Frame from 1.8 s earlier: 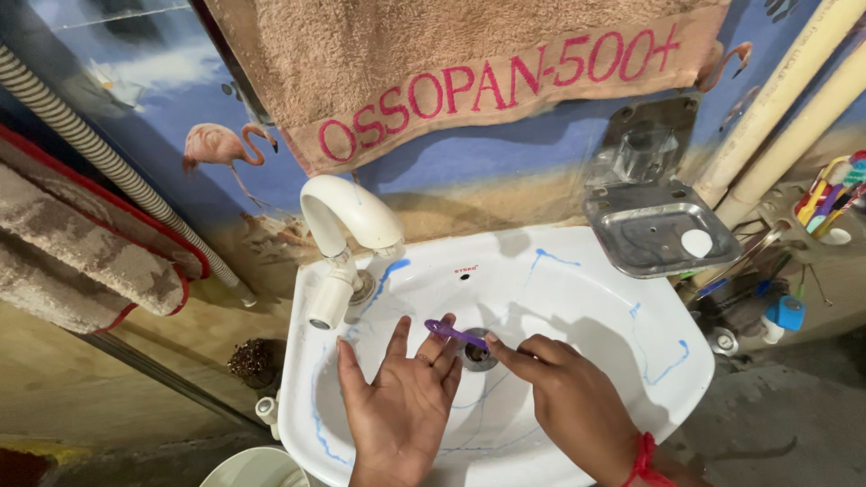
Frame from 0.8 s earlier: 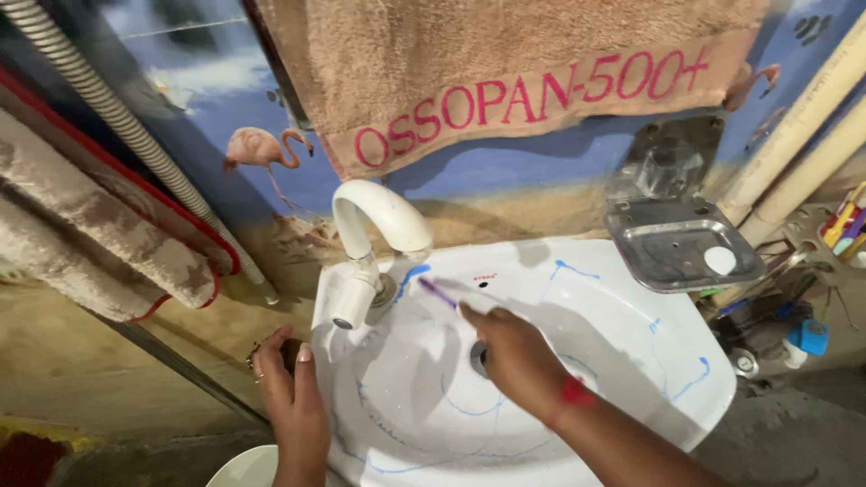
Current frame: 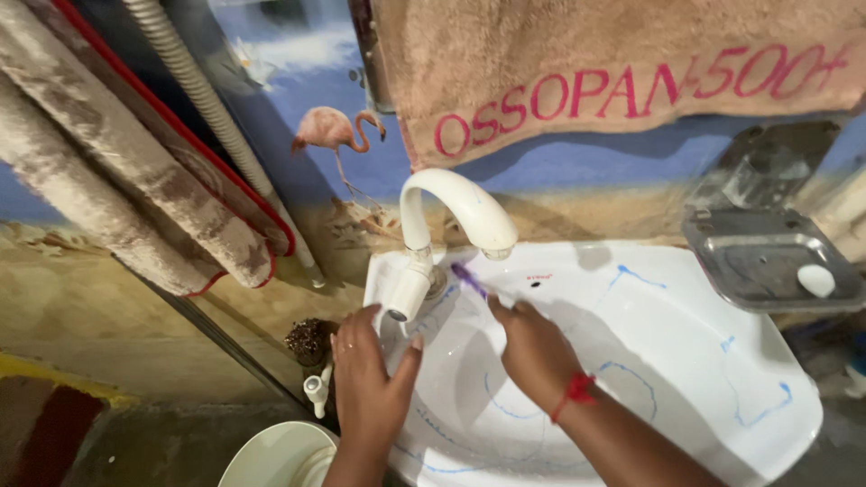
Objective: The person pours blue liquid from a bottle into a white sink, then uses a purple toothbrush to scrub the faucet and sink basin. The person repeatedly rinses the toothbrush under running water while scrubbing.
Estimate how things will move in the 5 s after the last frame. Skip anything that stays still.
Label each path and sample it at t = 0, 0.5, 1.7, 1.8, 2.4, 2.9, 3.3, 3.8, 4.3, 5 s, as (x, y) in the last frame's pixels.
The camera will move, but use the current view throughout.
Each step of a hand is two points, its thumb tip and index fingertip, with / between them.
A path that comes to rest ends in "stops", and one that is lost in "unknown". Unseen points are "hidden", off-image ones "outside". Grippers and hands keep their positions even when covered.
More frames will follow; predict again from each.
purple toothbrush: (482, 291) (467, 282) (479, 328) (478, 328) (420, 307) (420, 318) (415, 335) (408, 317) (400, 289) (411, 332)
left hand: (415, 340)/(374, 305) (426, 324)/(397, 298) (430, 343)/(423, 316) (432, 347)/(424, 314) (360, 304)/(377, 290) (353, 301)/(372, 291) (342, 299)/(369, 292) (345, 304)/(367, 293) (350, 304)/(368, 292) (342, 303)/(367, 295)
right hand: (514, 335)/(486, 295) (500, 314)/(468, 278) (516, 363)/(479, 326) (518, 363)/(482, 327) (438, 360)/(432, 311) (443, 364)/(433, 318) (464, 386)/(426, 334) (448, 367)/(418, 322) (436, 337)/(413, 297) (470, 377)/(422, 333)

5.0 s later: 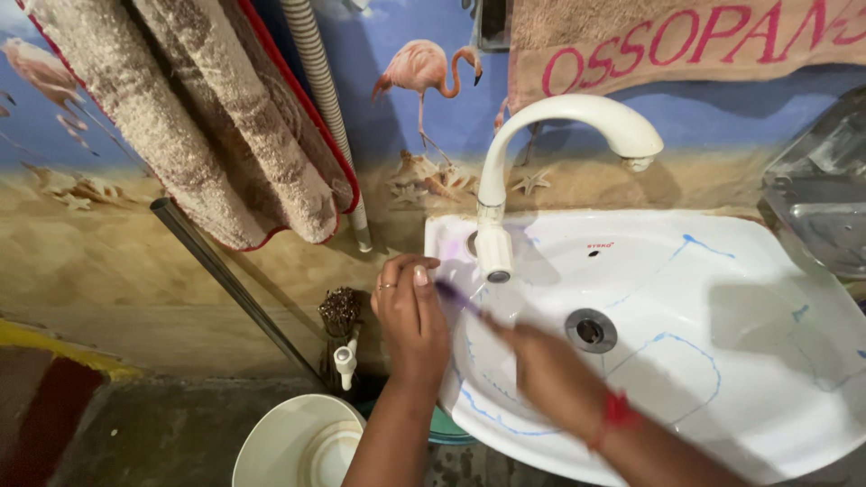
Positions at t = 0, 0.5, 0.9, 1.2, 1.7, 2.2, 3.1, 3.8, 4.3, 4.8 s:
purple toothbrush: (474, 310) (480, 337) (494, 329) (501, 322) (553, 271) (562, 254) (526, 260) (538, 275) (528, 277) (506, 287)
white curved faucet: (522, 120) (522, 120) (522, 120) (522, 120) (522, 120) (522, 120) (544, 134) (521, 181) stops
left hand: (419, 273)/(437, 267) (418, 272)/(435, 266) (426, 268)/(439, 264) (434, 269)/(444, 269) (429, 273)/(434, 273) (442, 273)/(436, 267) (503, 269)/(480, 244) (457, 275)/(411, 230) (455, 289)/(423, 244) (458, 292)/(427, 237)
right hand: (538, 357)/(485, 310) (550, 384)/(494, 332) (559, 364)/(507, 317) (574, 358)/(537, 328) (610, 326)/(571, 281) (600, 304)/(568, 258) (571, 298)/(531, 258) (588, 304)/(543, 272) (588, 336)/(545, 291) (552, 325)/(512, 285)

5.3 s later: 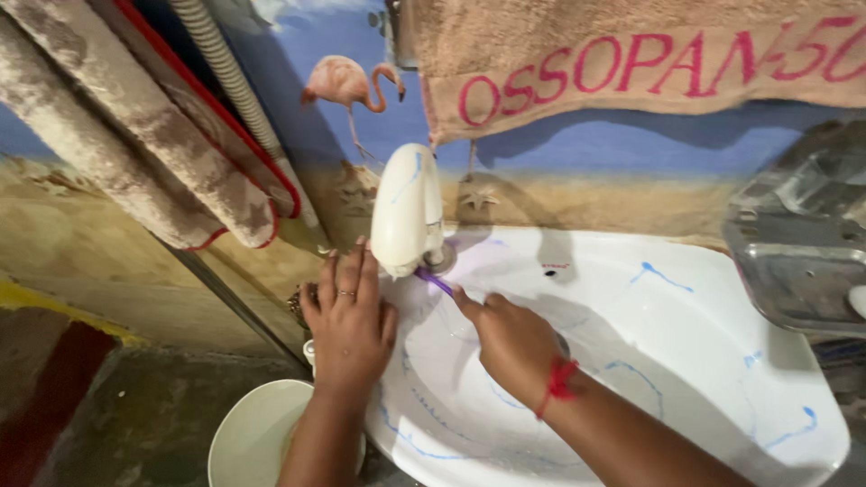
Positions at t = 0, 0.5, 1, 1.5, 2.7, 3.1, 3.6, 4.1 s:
purple toothbrush: (445, 288) (440, 281) (465, 291) (479, 260) (470, 275) (470, 271) (471, 266) (472, 260)
right hand: (494, 335)/(455, 291) (485, 322)/(454, 282) (525, 332)/(481, 295) (525, 300)/(484, 261) (516, 322)/(477, 274) (473, 302)/(435, 254) (478, 303)/(440, 256) (528, 298)/(482, 262)

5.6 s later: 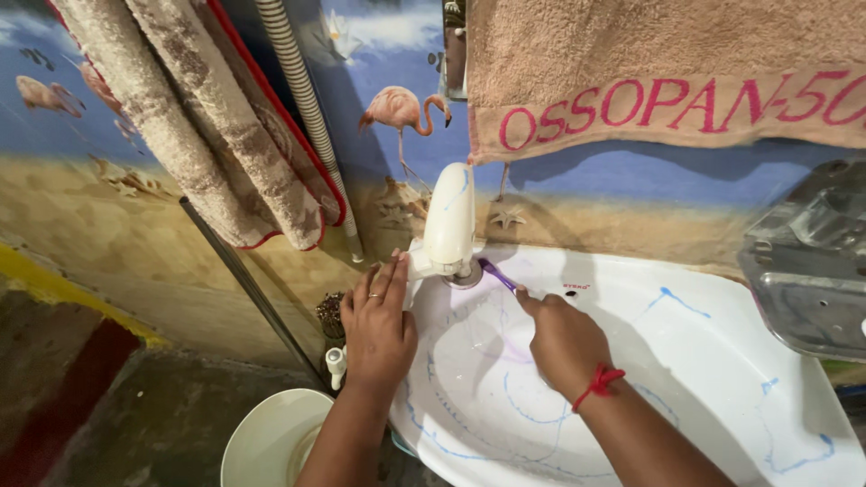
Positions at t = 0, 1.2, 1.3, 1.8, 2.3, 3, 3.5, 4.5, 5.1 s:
purple toothbrush: (509, 284) (513, 301) (485, 298) (478, 290) (471, 293) (469, 277) (486, 298) (495, 285) (502, 273)
right hand: (552, 326)/(526, 289) (555, 337)/(526, 309) (529, 324)/(495, 291) (521, 353)/(490, 308) (500, 336)/(478, 281) (505, 325)/(479, 275) (521, 340)/(492, 305) (550, 323)/(510, 293) (554, 282)/(506, 266)

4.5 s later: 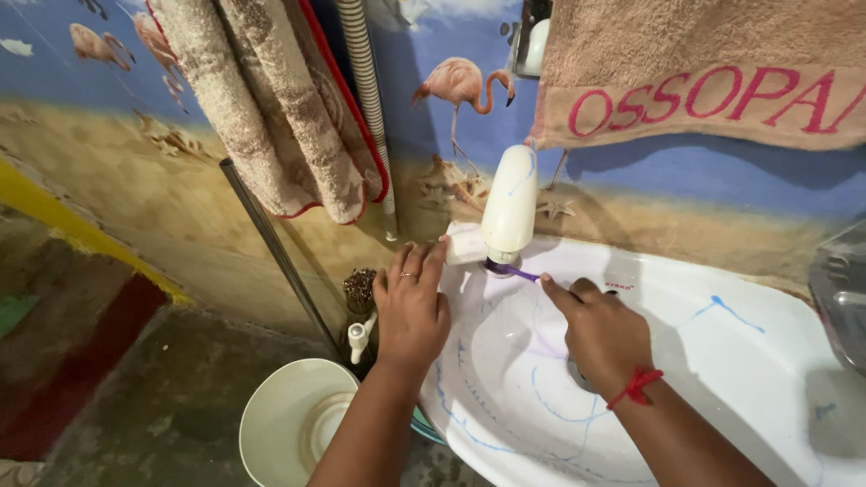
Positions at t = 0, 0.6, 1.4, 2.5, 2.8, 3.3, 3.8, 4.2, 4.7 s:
purple toothbrush: (530, 277) (540, 266) (563, 271) (562, 211) (566, 194) (546, 189) (531, 274) (556, 262) (562, 266)
white curved faucet: (510, 202) (510, 202) (510, 202) (493, 204) (491, 203) (489, 205) (492, 199) stops
left hand: (432, 295)/(440, 240) (433, 296)/(440, 239) (429, 296)/(434, 240) (509, 258)/(463, 220) (506, 258)/(464, 213) (506, 259)/(466, 212) (501, 263)/(468, 211) (506, 267)/(465, 212) (515, 267)/(470, 210)
right hand: (586, 322)/(545, 286) (595, 280)/(545, 259) (607, 309)/(588, 274) (598, 256)/(575, 211) (605, 242)/(576, 205) (634, 267)/(565, 206) (621, 343)/(546, 270) (638, 341)/(568, 279) (629, 332)/(574, 270)

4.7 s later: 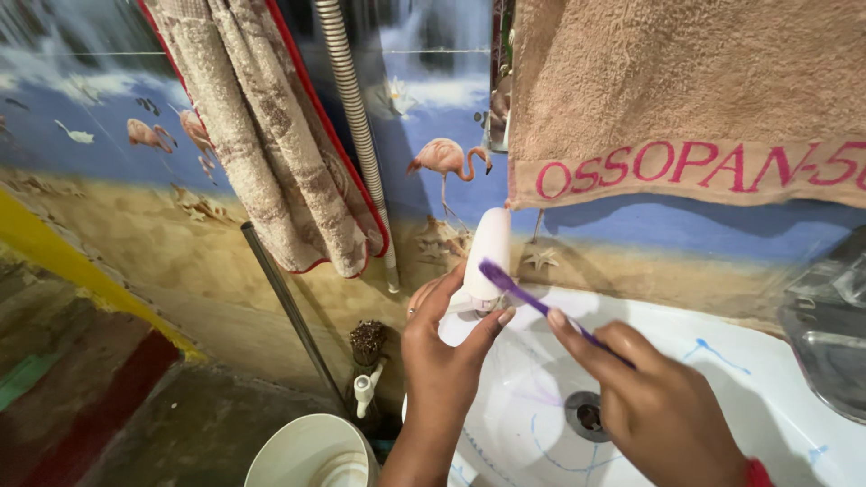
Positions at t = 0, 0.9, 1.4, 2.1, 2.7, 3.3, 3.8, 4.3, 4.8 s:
purple toothbrush: (552, 314) (549, 344) (513, 346) (528, 361) (516, 356) (515, 338) (555, 303) (557, 313) (556, 297)
white curved faucet: (489, 254) (493, 248) (492, 245) (492, 247) (492, 241) (490, 245) (485, 244) (486, 244) (498, 237)
left hand: (510, 314)/(470, 264) (468, 322)/(470, 266) (482, 289)/(472, 257) (485, 288)/(471, 256) (486, 285)/(471, 254) (483, 289)/(468, 256) (409, 283)/(479, 269) (439, 285)/(466, 281) (476, 291)/(486, 265)
right hand: (614, 374)/(561, 317) (572, 395)/(563, 348) (550, 419)/(519, 367) (541, 426)/(526, 357) (521, 415)/(514, 348) (518, 407)/(518, 344) (616, 342)/(572, 311) (616, 336)/(568, 311) (623, 330)/(568, 300)

